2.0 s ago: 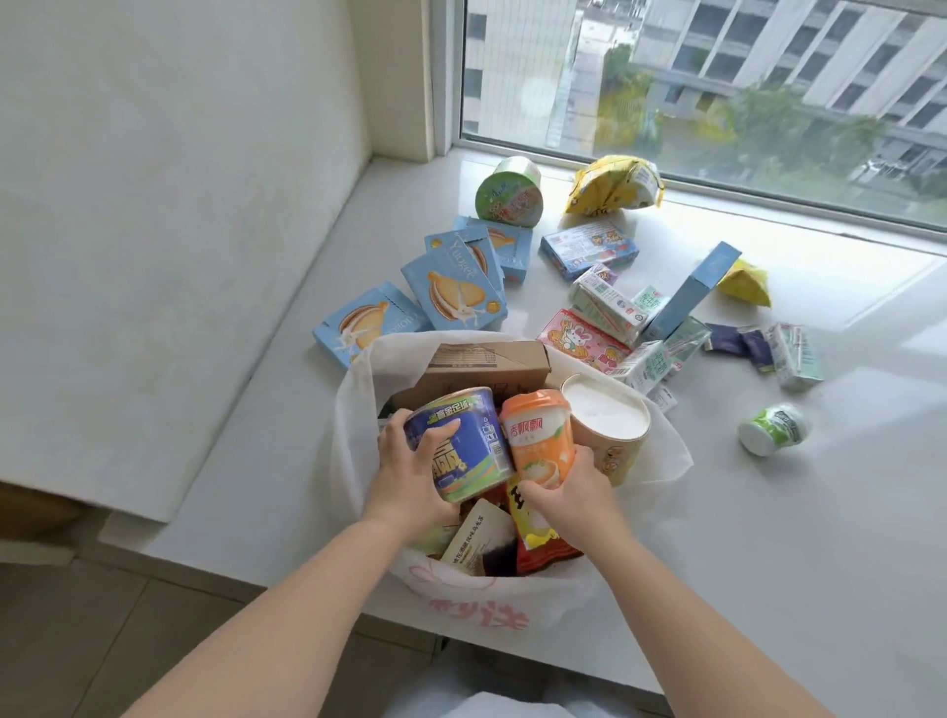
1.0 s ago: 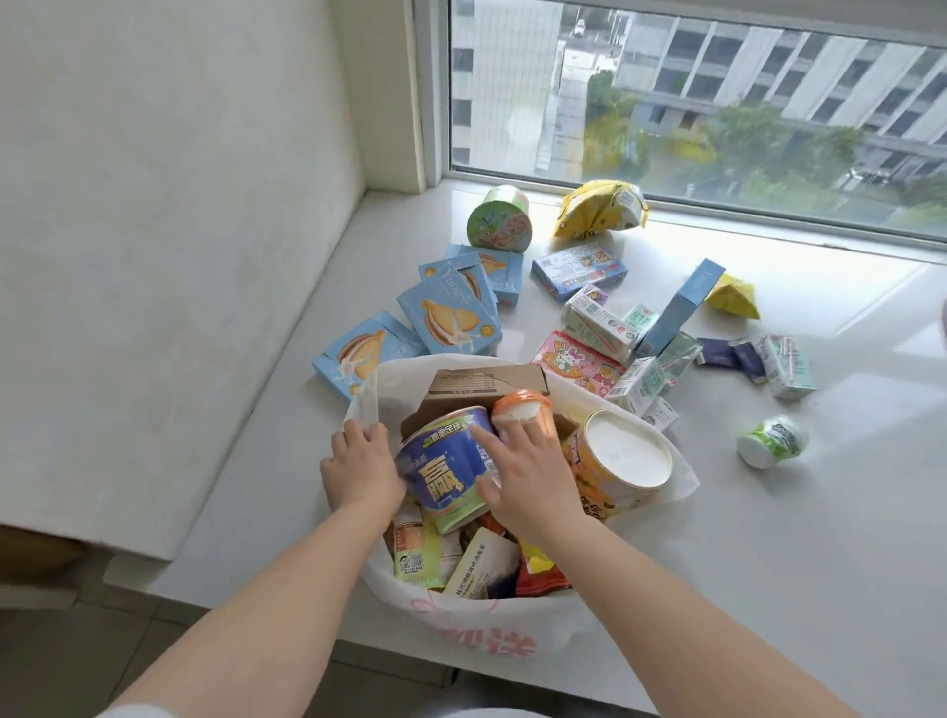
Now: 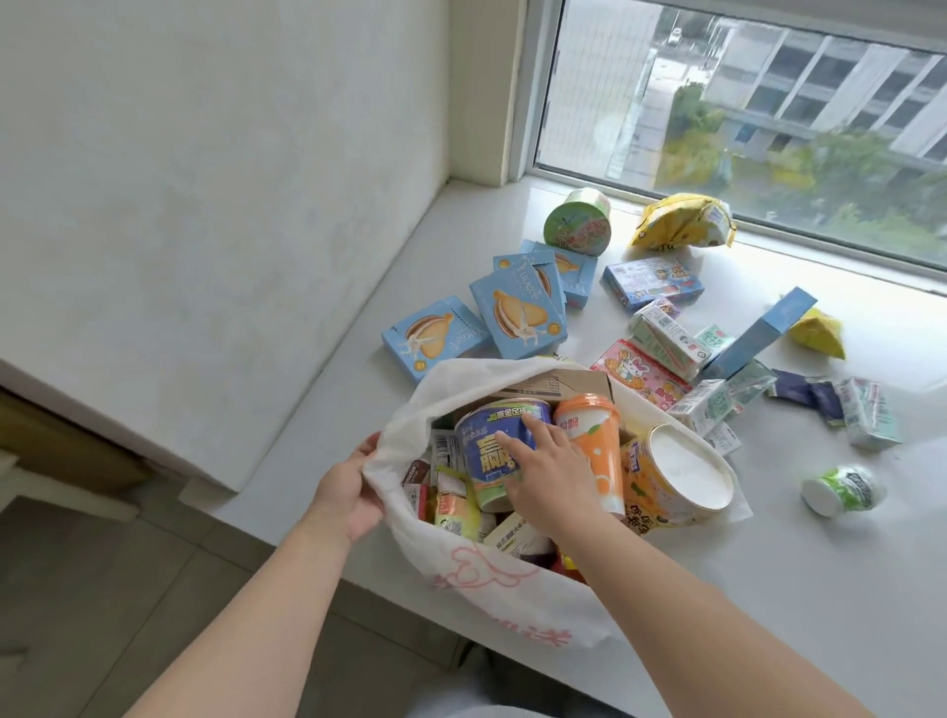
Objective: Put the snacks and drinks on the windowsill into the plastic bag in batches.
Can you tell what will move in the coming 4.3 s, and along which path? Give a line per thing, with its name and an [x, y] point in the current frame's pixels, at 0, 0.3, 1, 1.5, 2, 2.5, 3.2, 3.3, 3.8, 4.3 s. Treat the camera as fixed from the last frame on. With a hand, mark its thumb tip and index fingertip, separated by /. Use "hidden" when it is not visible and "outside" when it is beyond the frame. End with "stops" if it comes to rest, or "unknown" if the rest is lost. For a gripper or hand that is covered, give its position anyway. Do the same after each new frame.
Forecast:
white plastic bag: [525, 511] [545, 505] [545, 515] [542, 513] [539, 530] [528, 521] [502, 503] [503, 504] [519, 517] [510, 493]
left hand: [381, 447]/[391, 432] [423, 467]/[403, 452] [439, 477]/[392, 456] [383, 440]/[400, 456] [333, 451]/[359, 462] [353, 446]/[391, 452] [421, 433]/[434, 463] [410, 423]/[418, 445] [410, 395]/[395, 370] [629, 528]/[632, 503]
right hand: [509, 471]/[496, 421] [508, 471]/[494, 420] [499, 513]/[492, 488] [497, 514]/[490, 517] [509, 526]/[497, 514] [422, 434]/[426, 424] [382, 506]/[359, 486] [379, 528]/[354, 500] [540, 615]/[549, 617] [662, 570]/[675, 592]

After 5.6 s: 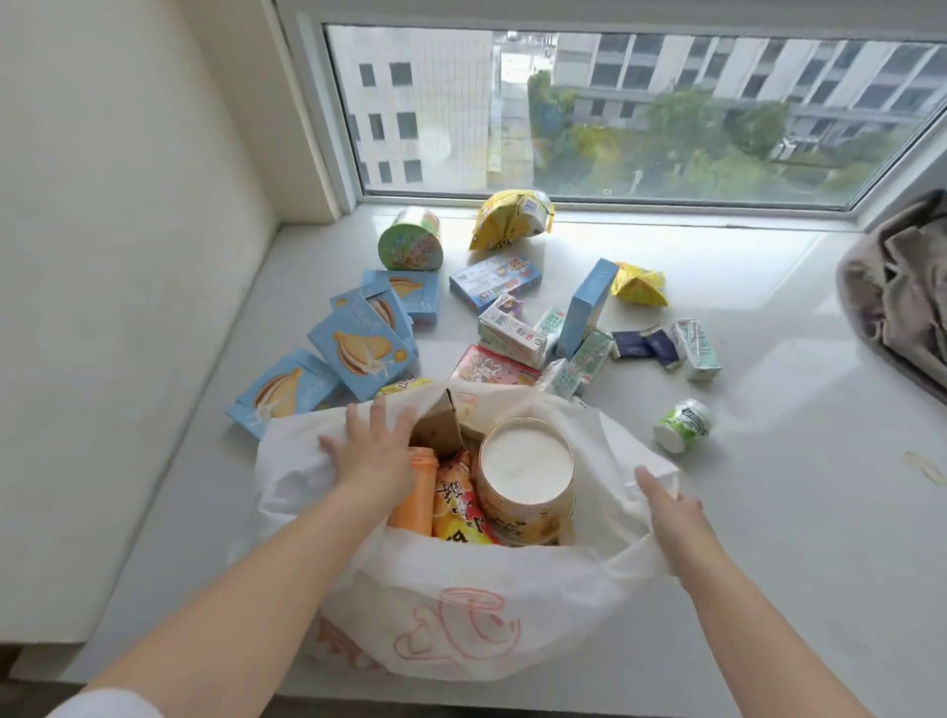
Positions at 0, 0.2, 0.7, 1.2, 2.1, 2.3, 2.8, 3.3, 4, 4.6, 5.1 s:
white plastic bag: [459, 533] [448, 539] [447, 545] [450, 528] [468, 530] [472, 539] [386, 509] stops
long yellow snack pouch: [405, 386] [405, 386] [405, 386] [405, 386] [405, 386] [405, 386] [405, 386] [458, 402] [595, 336] [612, 353] [611, 351]
dark blue snack sachets: [645, 345] [645, 345] [645, 345] [645, 345] [645, 345] [645, 345] [645, 345] [645, 345] [645, 345] [633, 346] [625, 347]
left hand: [400, 458]/[410, 403] [391, 453]/[406, 410] [361, 417]/[369, 386] [274, 384]/[299, 369] [395, 400]/[377, 425] [350, 428]/[352, 436] [425, 414]/[457, 396] [434, 404]/[444, 399] [581, 364]/[561, 336] [599, 378]/[575, 352] [600, 375]/[576, 352]
right hand: [629, 469]/[657, 492] [602, 480]/[636, 422] [592, 442]/[586, 446] [623, 407]/[589, 425] [583, 452]/[583, 466] [602, 456]/[602, 469] [587, 431]/[587, 434] [579, 430]/[576, 436] [661, 378]/[655, 371] [662, 354]/[655, 339] [622, 346]/[632, 339]

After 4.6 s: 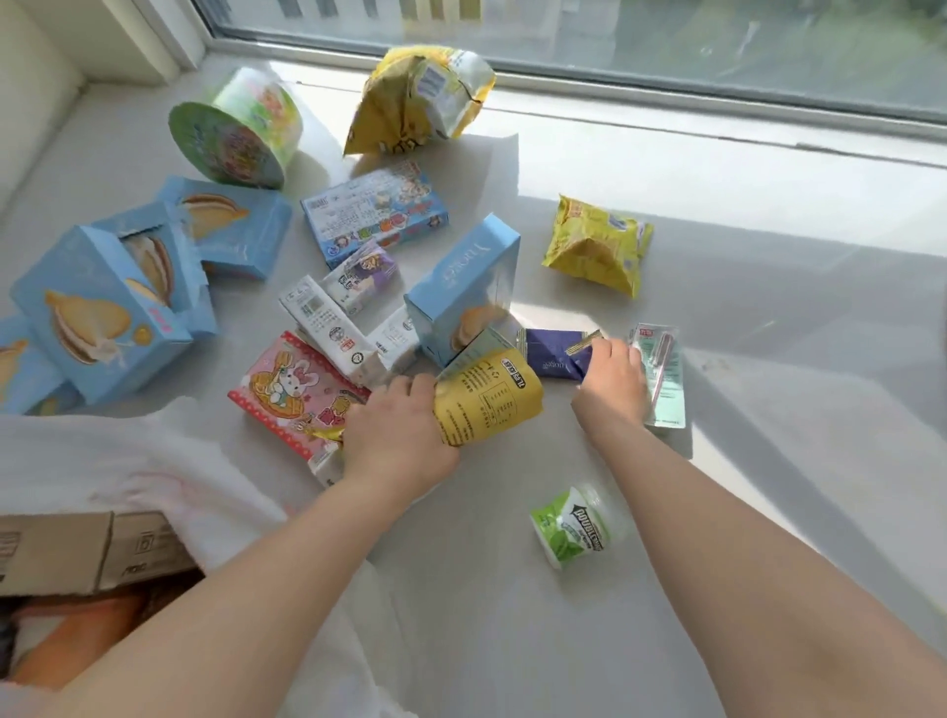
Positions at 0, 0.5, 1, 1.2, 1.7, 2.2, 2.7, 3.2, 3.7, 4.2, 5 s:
long yellow snack pouch: [462, 407] [462, 396] [524, 322] [517, 296] [501, 306] [202, 436] outside outside outside outside outside
dark blue snack sachets: [562, 354] [547, 354] [608, 238] [593, 240] [633, 247] [553, 442] [215, 676] [216, 686] outside outside outside
small yellow snack bag: [598, 246] [598, 246] [574, 228] [594, 223] [616, 236] [521, 364] [243, 525] [268, 550] [108, 667] [133, 619] [163, 653]
left hand: [453, 430]/[432, 374] [457, 425]/[436, 372] [523, 367]/[489, 320] [517, 338]/[481, 302] [510, 338]/[476, 304] [320, 420]/[261, 367] outside [3, 700]/[24, 584] outside outside [317, 430]/[317, 428]
right hand: [600, 378]/[599, 347] [538, 355]/[562, 342] [602, 229]/[630, 245] [592, 219]/[620, 244] [618, 238]/[625, 243] [550, 435]/[551, 417] [174, 687]/[196, 659] [154, 717]/[209, 666] outside outside/[103, 644] [414, 525]/[424, 504]

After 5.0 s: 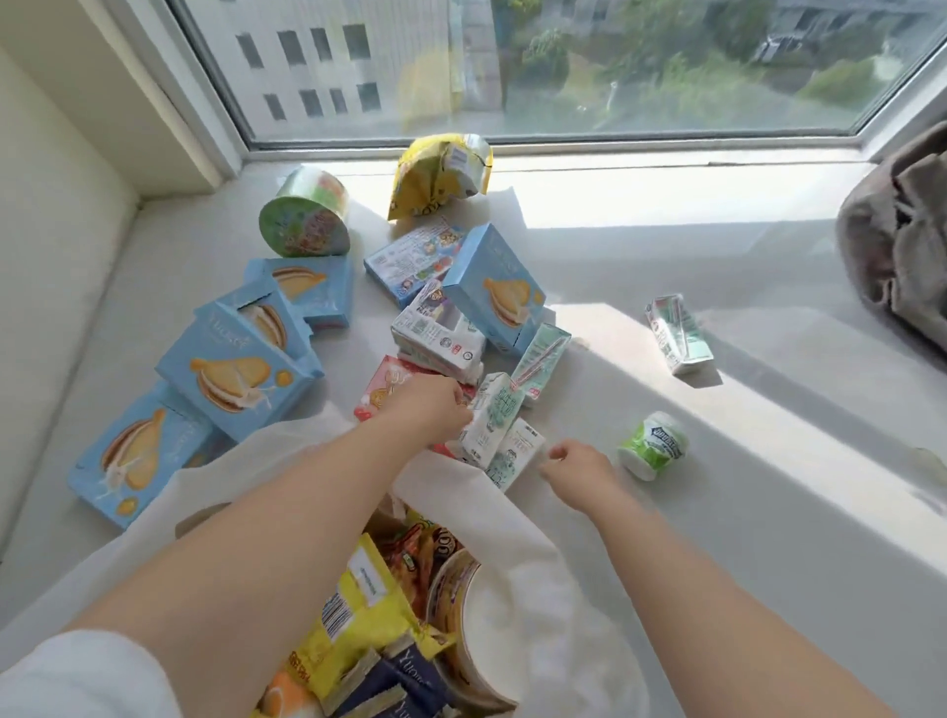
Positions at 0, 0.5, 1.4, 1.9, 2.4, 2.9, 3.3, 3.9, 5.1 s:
white and green milk carton: [488, 419] [493, 418] [298, 477] [309, 599] [316, 576] stops
white and green milk carton: [512, 454] [507, 466] [457, 471] [398, 561] [416, 530] stops
white and green milk carton: [438, 340] [438, 340] [438, 340] [438, 340] [438, 340] [453, 345] [451, 357] [437, 344] [312, 627]
white and green milk carton: [540, 361] [540, 361] [540, 361] [540, 361] [540, 361] [539, 361] [542, 359] [551, 370] [378, 699]
left hand: [465, 407]/[457, 410] [502, 424]/[472, 414] [324, 508]/[268, 480] [315, 623]/[288, 571] [385, 374]/[382, 349] [435, 369]/[454, 317] [447, 368]/[453, 327] [445, 365]/[421, 324] [307, 706]/[295, 624]
right hand: [548, 465]/[544, 455] [517, 475]/[520, 416] [407, 508]/[435, 455] [383, 597]/[435, 518] [487, 404]/[490, 401] [526, 372]/[558, 374] [519, 366]/[564, 368] [536, 368]/[554, 383] outside/[410, 619]

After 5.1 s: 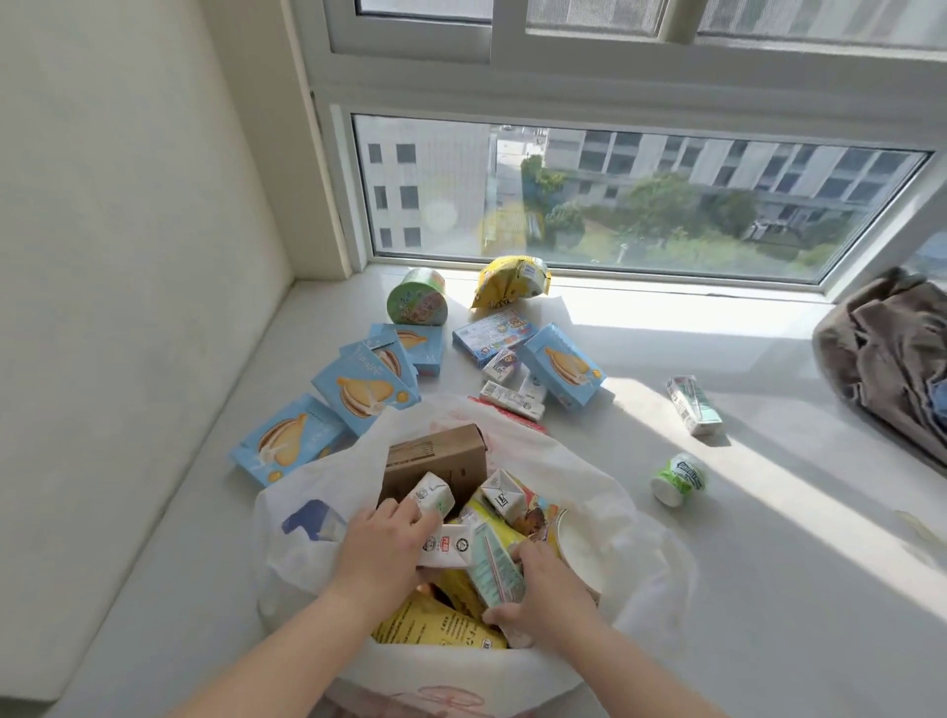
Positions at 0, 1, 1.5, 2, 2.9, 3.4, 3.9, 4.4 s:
white plastic bag: [466, 563] [473, 567] [496, 537] [499, 567] stops
white and green milk carton: [531, 386] [531, 386] [531, 386] [531, 386] [531, 386] [530, 388] [534, 397] [568, 386]
light blue biscuit box: [562, 366] [562, 366] [562, 366] [562, 366] [562, 366] [562, 366] [562, 366] [605, 368]
left hand: [436, 592]/[430, 535] [315, 510]/[308, 452] [333, 498]/[346, 497] [314, 524]/[327, 520] [479, 387]/[481, 382] [504, 402]/[517, 385] [523, 414]/[515, 397] [517, 392]/[502, 384]
right hand: [480, 608]/[505, 551] [656, 535]/[652, 526] [654, 436]/[677, 432] [671, 541]/[664, 557] [562, 408]/[559, 398] [539, 382]/[525, 373] [538, 384]/[526, 377] [581, 393]/[570, 369]

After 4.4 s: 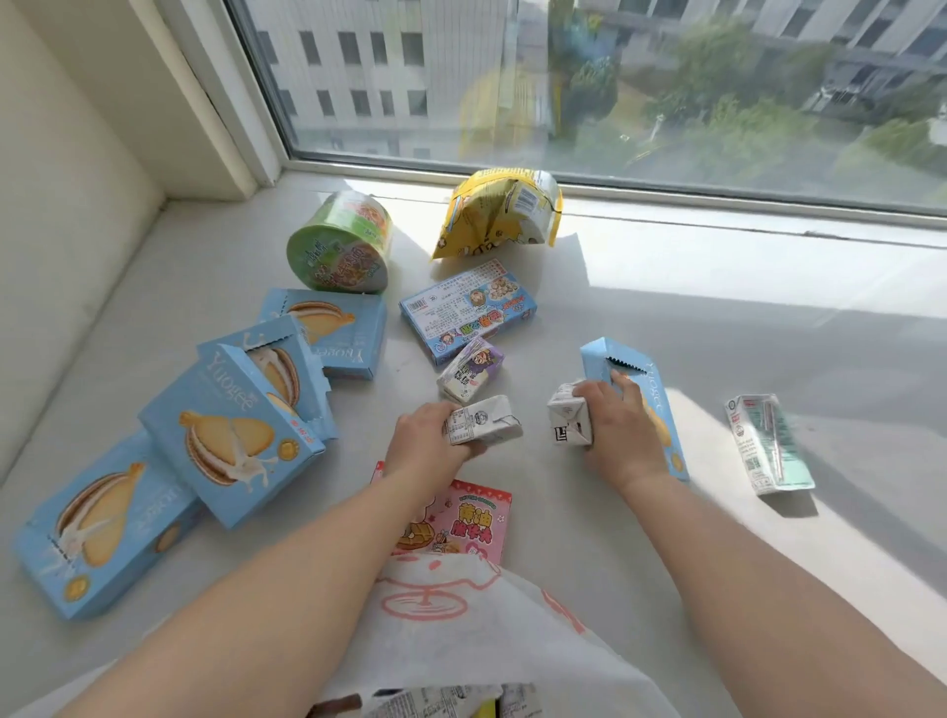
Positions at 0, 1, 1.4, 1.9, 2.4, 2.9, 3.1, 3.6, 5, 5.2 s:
white and green milk carton: [479, 420] [581, 440] [596, 431] [467, 540] outside outside outside outside hidden hidden
white and green milk carton: [571, 416] [685, 457] [674, 476] [796, 546] outside outside outside outside outside outside
light blue biscuit box: [636, 403] [621, 442] [620, 456] [585, 457] outside outside outside [482, 711] outside outside
left hand: [485, 435]/[464, 413] [584, 418]/[594, 440] [607, 411]/[600, 430] [496, 473]/[516, 445] outside outside outside outside [791, 665]/[783, 599] [784, 625]/[752, 561]
right hand: [592, 432]/[577, 391] [700, 425]/[682, 443] [703, 439]/[654, 448] [891, 486]/[744, 461] outside outside outside outside outside [879, 643]/[857, 646]

